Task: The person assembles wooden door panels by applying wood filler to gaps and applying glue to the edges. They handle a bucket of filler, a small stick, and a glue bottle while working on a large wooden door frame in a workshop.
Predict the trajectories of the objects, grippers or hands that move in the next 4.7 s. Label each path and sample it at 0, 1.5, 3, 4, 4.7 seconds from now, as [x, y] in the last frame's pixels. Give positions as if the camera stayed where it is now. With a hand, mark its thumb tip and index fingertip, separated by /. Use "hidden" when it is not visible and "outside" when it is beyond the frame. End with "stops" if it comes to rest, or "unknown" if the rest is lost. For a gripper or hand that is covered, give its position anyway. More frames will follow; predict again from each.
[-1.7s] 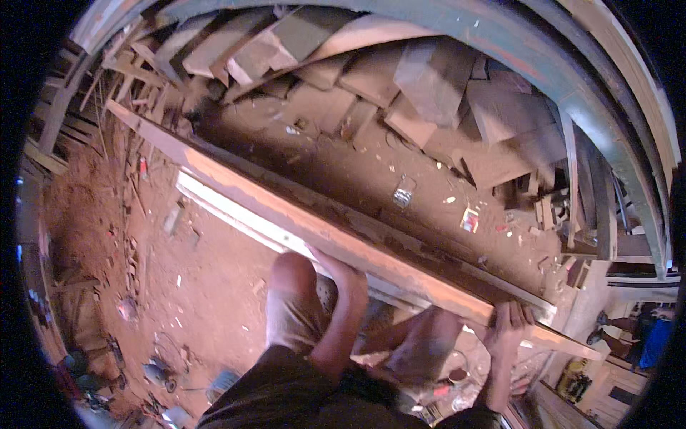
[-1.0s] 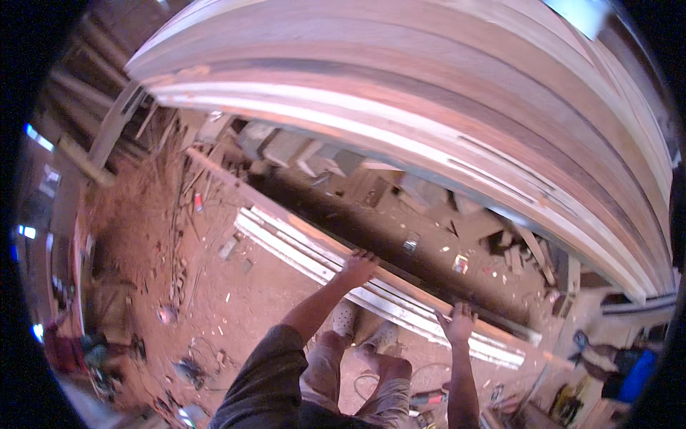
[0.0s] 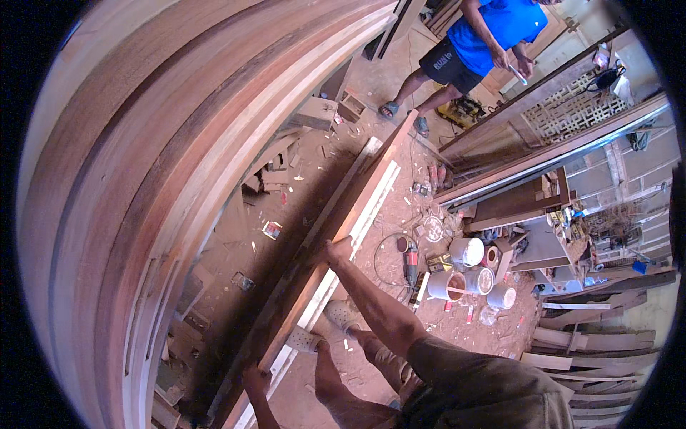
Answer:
wooden panel door with filler patches: [305, 273] [276, 287] [318, 245] [301, 257] [257, 351]
left hand: [268, 375]/[256, 366] [235, 356]/[218, 351] [281, 385]/[266, 361] [275, 368]/[257, 351] [264, 335]/[254, 328]
right hand: [325, 241]/[345, 239] [284, 236]/[316, 217] [315, 274]/[317, 267] [307, 257]/[323, 245] [280, 322]/[265, 310]

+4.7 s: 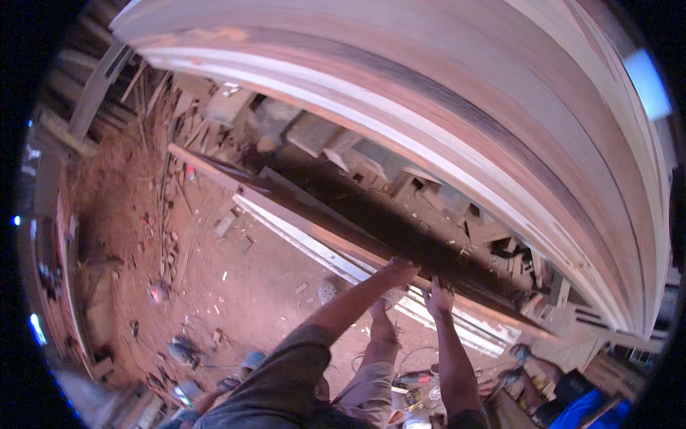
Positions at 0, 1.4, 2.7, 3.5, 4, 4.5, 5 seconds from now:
wooden panel door with filler patches: [359, 247] [331, 215] [434, 259] stops
left hand: [411, 273]/[416, 264] [355, 222]/[355, 221] [314, 306]/[307, 281] [265, 279]/[270, 271] [280, 385]/[274, 368] [297, 408]/[288, 394] [323, 380]/[319, 368]
right hand: [424, 290]/[436, 276] [393, 254]/[400, 240] [371, 337]/[384, 329] [370, 391]/[374, 387] [340, 416]/[337, 412] [369, 394]/[362, 392] [383, 413]/[380, 406]

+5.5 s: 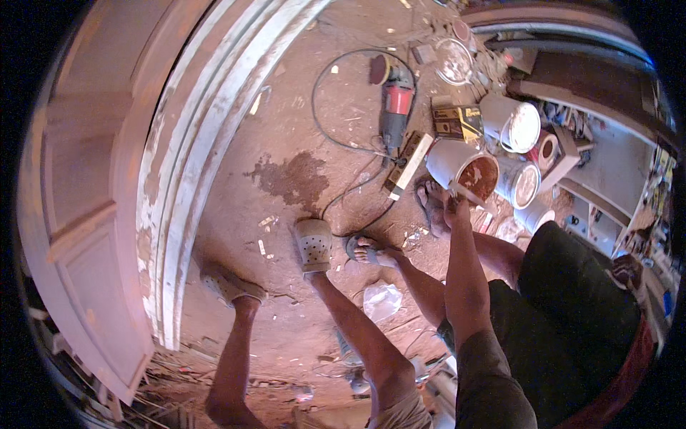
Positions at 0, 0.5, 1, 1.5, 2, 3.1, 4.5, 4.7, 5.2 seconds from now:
white bucket of brown filler: [464, 172] [425, 201] [209, 373] hidden hidden hidden hidden hidden hidden
thin wooden stick: [474, 198] [441, 240] [246, 400] hidden hidden hidden hidden hidden hidden
left hand: [252, 275]/[236, 265] [275, 417]/[261, 407] outside unknown
right hand: [457, 185]/[448, 182] [427, 241]/[421, 234] [272, 405]/[275, 386] unknown

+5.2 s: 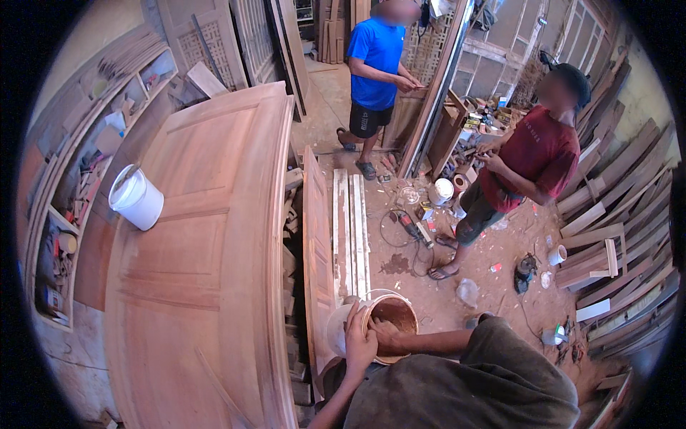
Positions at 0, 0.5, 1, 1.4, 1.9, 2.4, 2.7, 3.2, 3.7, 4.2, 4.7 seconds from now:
white bucket of brown filler: [375, 326] [380, 328] [383, 325] [380, 322] [381, 322] [382, 323] [372, 314] [330, 284] [320, 254] [314, 267] [305, 293]
pink banknotes: hidden [414, 86] [414, 86] [414, 86] [414, 86] [414, 86] [414, 86] [414, 86] [414, 86] [391, 79] [400, 274]
left hand: [367, 332]/[365, 309] [374, 331]/[373, 308] [373, 327]/[373, 304] [371, 325]/[371, 302] [370, 325]/[370, 303] [368, 326]/[368, 303] [344, 319]/[338, 300] [309, 293]/[300, 270] [295, 254]/[285, 253] [289, 266]/[276, 266] [283, 309]/[265, 292]
right hand: [365, 341]/[362, 319] [368, 347]/[366, 340] [365, 343]/[363, 339] [366, 342]/[363, 335] [363, 346]/[359, 342] [371, 340]/[369, 332] [373, 324]/[363, 313] [421, 347]/[420, 349] [434, 127]/[428, 134] [432, 137]/[429, 137] [414, 292]/[407, 294]

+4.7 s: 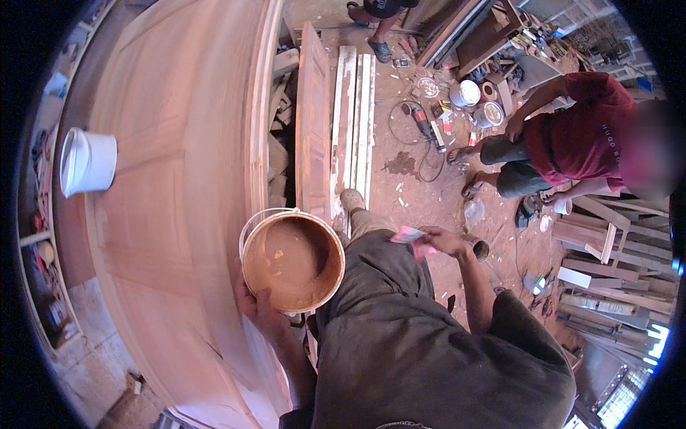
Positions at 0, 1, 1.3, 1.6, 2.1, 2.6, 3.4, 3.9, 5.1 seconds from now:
white bucket of brown filler: [293, 262] [308, 291] [305, 295] [307, 294] [307, 303] [308, 298] [321, 259] [346, 260] [455, 268]
left hand: [267, 290]/[244, 264] [282, 327]/[258, 306] [279, 333]/[253, 313] [278, 331]/[254, 311] [276, 337]/[252, 314] [276, 330]/[252, 302] [303, 302]/[271, 284] [339, 304]/[306, 300] [470, 283]/[456, 284]
right hand: [422, 239]/[413, 237] [419, 264]/[414, 263] [442, 289]/[434, 287] [425, 276]/[417, 265] [385, 266]/[382, 263] [365, 272]/[363, 269] [367, 229]/[366, 228] [400, 168]/[398, 169] [466, 253]/[448, 255]

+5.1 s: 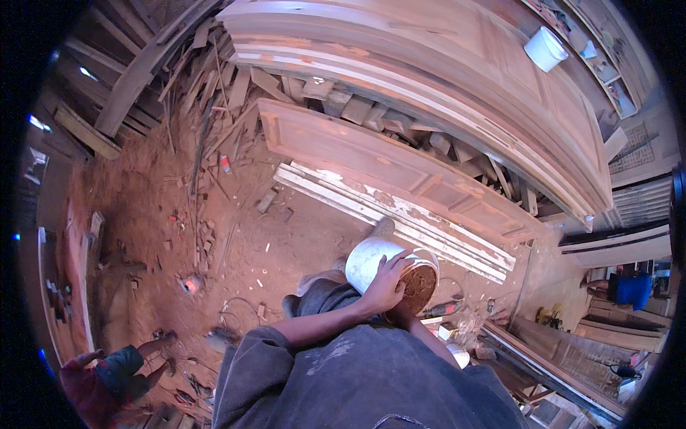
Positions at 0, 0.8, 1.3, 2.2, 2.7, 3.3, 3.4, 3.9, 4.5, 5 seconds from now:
white bucket of brown filler: [392, 277] [390, 240] [370, 184] outside outside outside outside hidden hidden hidden
left hand: [399, 282]/[413, 261] [397, 238]/[407, 215] [372, 173]/[380, 150] outside outside [240, 150]/[241, 153] [260, 185]/[259, 188] [281, 239]/[275, 236] [267, 241]/[263, 241] [266, 239]/[261, 240]
right hand: [374, 303]/[375, 283] [370, 273]/[370, 257] [361, 209]/[363, 196] [436, 62]/[432, 70] [418, 98]/[419, 105] [364, 118]/[364, 122] [365, 117]/[363, 122] [364, 112]/[357, 114] [358, 114]/[357, 111] [358, 119]/[359, 114]

